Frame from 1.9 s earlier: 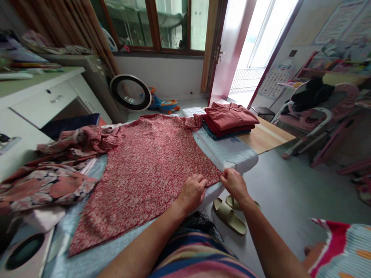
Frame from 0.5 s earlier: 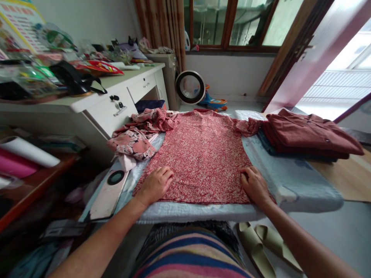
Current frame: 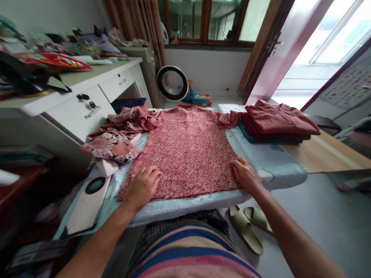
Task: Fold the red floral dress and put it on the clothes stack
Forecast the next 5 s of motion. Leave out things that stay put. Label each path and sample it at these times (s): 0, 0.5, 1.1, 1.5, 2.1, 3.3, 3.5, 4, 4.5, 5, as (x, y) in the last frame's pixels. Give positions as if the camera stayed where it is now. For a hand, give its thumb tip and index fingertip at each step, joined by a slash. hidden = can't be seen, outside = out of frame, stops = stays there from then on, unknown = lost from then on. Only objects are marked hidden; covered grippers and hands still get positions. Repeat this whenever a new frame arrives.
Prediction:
left hand: (159, 178)/(162, 176) (185, 189)/(185, 192) (199, 189)/(203, 189) (203, 194)/(204, 192) (205, 190)/(203, 192) (180, 182)/(181, 183) (174, 177)/(173, 181) (193, 160)/(193, 155) (191, 161)/(193, 154) unknown
right hand: (234, 167)/(227, 164) (231, 180)/(230, 184) (216, 185)/(215, 188) (214, 188)/(213, 192) (214, 189)/(212, 190) (222, 172)/(220, 175) (221, 168)/(221, 172) (220, 137)/(218, 140) (229, 134)/(228, 137) (225, 137)/(227, 139)

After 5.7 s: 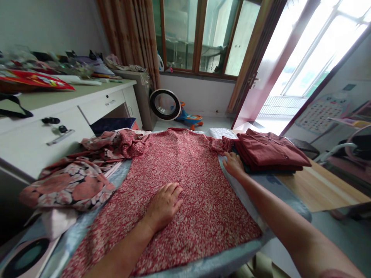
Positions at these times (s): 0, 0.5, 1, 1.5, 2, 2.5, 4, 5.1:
red floral dress: (176, 181) (175, 182) (174, 182) (168, 180) (170, 177) (170, 179) (167, 183) (162, 184)
left hand: (181, 200)/(183, 191) (181, 199)/(183, 191) (190, 189)/(192, 183) (221, 167)/(223, 161) (220, 162)/(219, 154) (203, 149)/(201, 139) (166, 143)/(163, 139) (192, 172)/(196, 165)
right hand: (224, 159)/(224, 154) (214, 165)/(213, 155) (230, 187)/(229, 187) (230, 191)/(228, 188) (232, 203)/(225, 193) (222, 207)/(213, 192) (204, 217)/(198, 212) (200, 246)/(191, 229)

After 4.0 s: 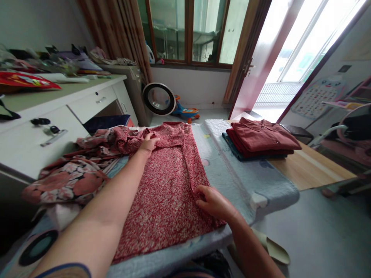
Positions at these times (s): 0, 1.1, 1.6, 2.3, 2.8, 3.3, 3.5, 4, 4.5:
red floral dress: (164, 175) (159, 175) (160, 175) (157, 176) (156, 177) stops
left hand: (161, 137)/(157, 133) (189, 163)/(192, 156) (190, 169)/(191, 163) (190, 203)/(195, 189) (190, 227)/(200, 227) (190, 217)/(196, 217) (188, 227)/(194, 227) stops
right hand: (200, 202)/(194, 197) (197, 225)/(188, 212) (212, 197)/(209, 196) (214, 204)/(211, 199) (216, 216)/(211, 202) (220, 228)/(211, 203) (221, 226)/(214, 211) (223, 225)/(215, 219) (217, 209)/(212, 211)

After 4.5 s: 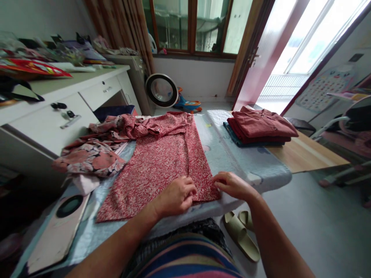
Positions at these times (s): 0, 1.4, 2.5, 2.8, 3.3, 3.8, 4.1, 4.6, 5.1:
left hand: (191, 197)/(195, 198) (189, 146)/(189, 142) (196, 148)/(201, 146) (196, 149)/(202, 148) (196, 148)/(198, 148) (194, 149)/(197, 148) (190, 146)/(189, 141) (188, 146)/(189, 146) (192, 152)/(194, 150)
right hand: (216, 184)/(211, 186) (204, 165)/(197, 160) (202, 168)/(194, 164) (203, 169)/(194, 165) (204, 168)/(196, 164) (202, 168)/(195, 164) (205, 163)/(200, 160) (203, 165)/(199, 163) (201, 166)/(198, 160)

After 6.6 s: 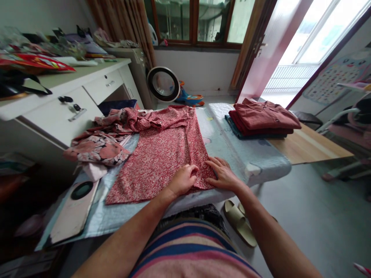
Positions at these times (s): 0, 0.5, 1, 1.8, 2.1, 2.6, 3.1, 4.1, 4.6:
left hand: (193, 176)/(200, 172) (195, 184)/(199, 177) (191, 162)/(194, 160) (162, 129)/(163, 119) (162, 125)/(164, 120) (163, 128)/(162, 121) (189, 127)/(190, 128) (193, 127)/(195, 127) (196, 130)/(198, 129)
right hand: (207, 180)/(205, 163) (206, 182)/(205, 164) (201, 146)/(197, 145) (194, 132)/(192, 130) (194, 132)/(192, 129) (192, 133)/(190, 129) (192, 132)/(190, 128) (198, 132)/(194, 133) (202, 131)/(198, 133)

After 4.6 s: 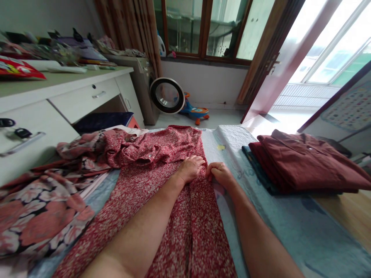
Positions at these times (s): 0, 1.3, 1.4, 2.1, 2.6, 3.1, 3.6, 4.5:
left hand: (203, 166)/(205, 165) (200, 164)/(200, 159) (200, 164)/(201, 159) (198, 164)/(199, 151) (175, 151)/(177, 151) stops
right hand: (212, 173)/(207, 176) (214, 165)/(209, 161) (214, 165)/(209, 160) (205, 147)/(205, 144) (203, 148)/(200, 145) (196, 152)/(193, 147) stops

